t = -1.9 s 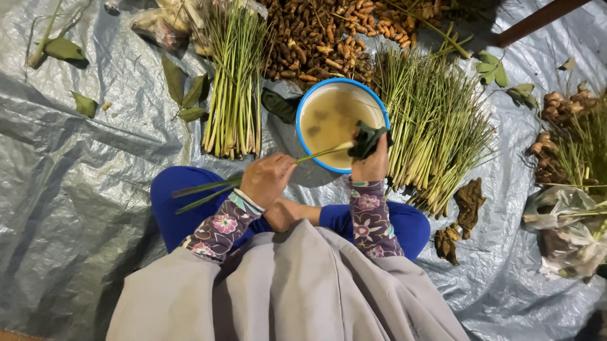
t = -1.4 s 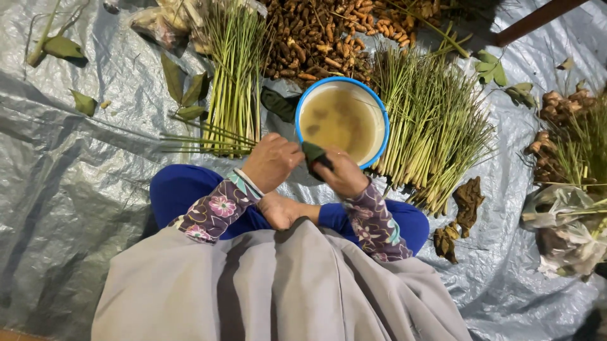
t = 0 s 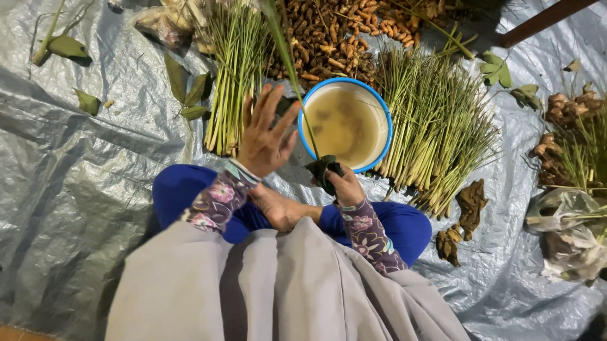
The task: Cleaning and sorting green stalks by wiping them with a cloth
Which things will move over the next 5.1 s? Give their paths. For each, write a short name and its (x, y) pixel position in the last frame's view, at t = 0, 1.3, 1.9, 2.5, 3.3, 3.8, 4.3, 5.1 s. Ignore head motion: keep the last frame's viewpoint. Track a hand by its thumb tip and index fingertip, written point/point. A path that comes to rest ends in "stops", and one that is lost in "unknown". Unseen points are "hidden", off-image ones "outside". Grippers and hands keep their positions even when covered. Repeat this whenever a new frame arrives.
dark green cloth: (323, 171) (320, 173) (318, 154) (333, 143) (353, 138) (321, 152) (341, 142) (361, 136)
lemongrass stalk: (300, 99) (290, 84) (342, 104) (345, 124) (334, 132) (339, 130) (342, 140) (347, 147)
left hand: (297, 129)/(300, 104) (303, 137)/(302, 136) (314, 162)/(317, 169) (316, 173)/(318, 176) (313, 173)/(312, 169) (316, 172)/(314, 169) (307, 185)/(306, 181) (298, 193)/(297, 189)
right hand: (317, 169)/(318, 170) (319, 163)/(317, 167) (319, 150)/(318, 154) (335, 132)/(332, 139) (366, 129)/(353, 129) (326, 145)/(324, 145) (345, 129)/(344, 132) (363, 120)/(364, 124)

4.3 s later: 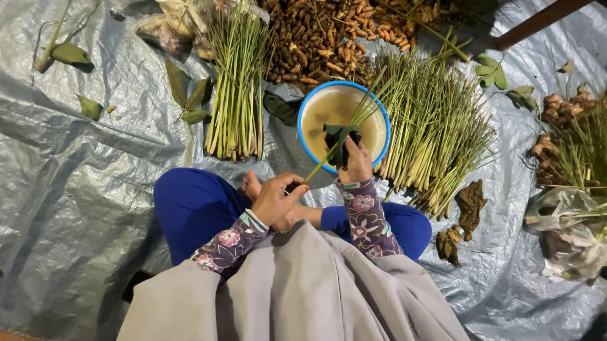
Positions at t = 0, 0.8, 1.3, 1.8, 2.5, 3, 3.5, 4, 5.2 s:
dark green cloth: (339, 143) (358, 137) (373, 133) (381, 128) (307, 158) (330, 147) (343, 141) (353, 137) (385, 122)
lemongrass stalk: (340, 141) (344, 148) (342, 152) (337, 152) (320, 135) (329, 146) (334, 151) (334, 155) (331, 161)
left hand: (306, 186)/(305, 183) (297, 194)/(296, 190) (288, 195)/(287, 189) (282, 191)/(284, 185) (295, 173)/(299, 182) (300, 188)/(302, 192) (298, 194)/(298, 194) (291, 199)/(294, 197) (281, 204)/(282, 204)
right hand: (342, 130)/(341, 134) (360, 122)/(361, 126) (378, 122)/(377, 122) (389, 118)/(385, 114) (312, 154)/(311, 152) (338, 139)/(336, 139) (348, 128)/(348, 130) (360, 123)/(359, 125) (391, 110)/(390, 112)

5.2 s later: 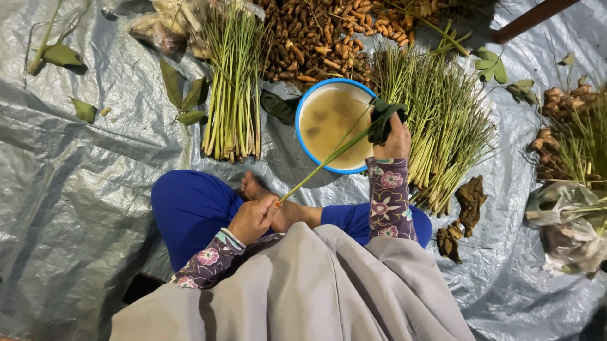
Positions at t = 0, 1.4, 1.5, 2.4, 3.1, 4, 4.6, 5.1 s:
dark green cloth: (383, 119) (352, 130) (356, 127) (380, 116) (324, 147) (312, 148) (328, 139) (357, 115)
lemongrass stalk: (329, 159) (334, 146) (333, 148) (330, 154) (306, 131) (318, 134) (327, 137) (328, 148)
left hand: (278, 204)/(280, 203) (291, 188)/(298, 194) (289, 189)/(295, 195) (280, 197)/(284, 199) (290, 164)/(290, 161) (304, 170)/(307, 170) (304, 182)/(310, 175) (296, 189)/(301, 183)
right hand: (389, 107)/(388, 109) (354, 119)/(355, 119) (358, 116)/(359, 116) (389, 103)/(385, 104) (334, 141)/(330, 137) (312, 144)/(315, 151) (332, 131)/(336, 136) (356, 102)/(359, 103)

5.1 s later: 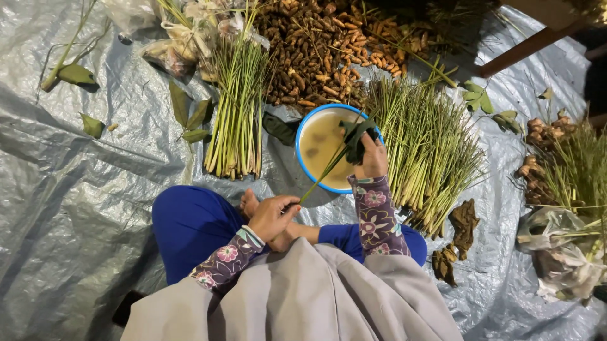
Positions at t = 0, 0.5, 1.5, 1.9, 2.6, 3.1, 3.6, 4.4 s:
dark green cloth: (357, 138) (381, 129) (304, 176) (306, 173) (304, 186) (307, 189) (321, 187) (307, 174)
lemongrass stalk: (329, 168) (324, 163) (290, 126) (292, 129) (279, 126) (269, 123) (252, 112) (283, 124)
left hand: (297, 207)/(302, 201) (290, 204)/(296, 197) (295, 155)/(297, 152) (301, 147)/(301, 148) (288, 131)/(289, 133) (277, 127)/(280, 126) (263, 127)/(267, 120) (294, 140)/(301, 139)
right hand: (355, 126)/(358, 128) (385, 123)/(384, 123) (296, 167)/(298, 176) (296, 163)/(297, 172) (299, 173)/(300, 184) (302, 179)/(305, 189) (319, 175)/(320, 180) (300, 166)/(302, 175)

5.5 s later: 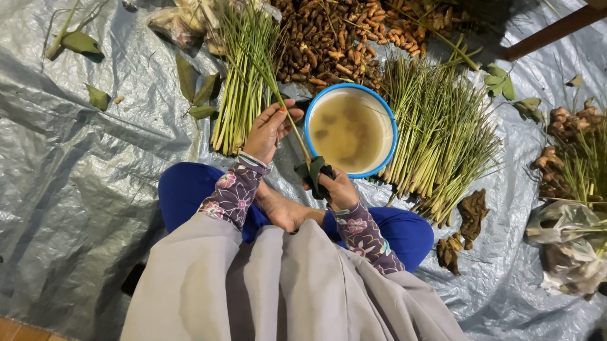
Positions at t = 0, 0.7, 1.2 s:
dark green cloth: (315, 175) (327, 174) (311, 155)
lemongrass stalk: (282, 103) (260, 91) (301, 100)
left hand: (285, 108)/(292, 102) (277, 108)/(277, 101) (310, 132)/(316, 126)
right hand: (305, 170)/(310, 173) (330, 169)/(328, 172) (311, 148)/(309, 161)

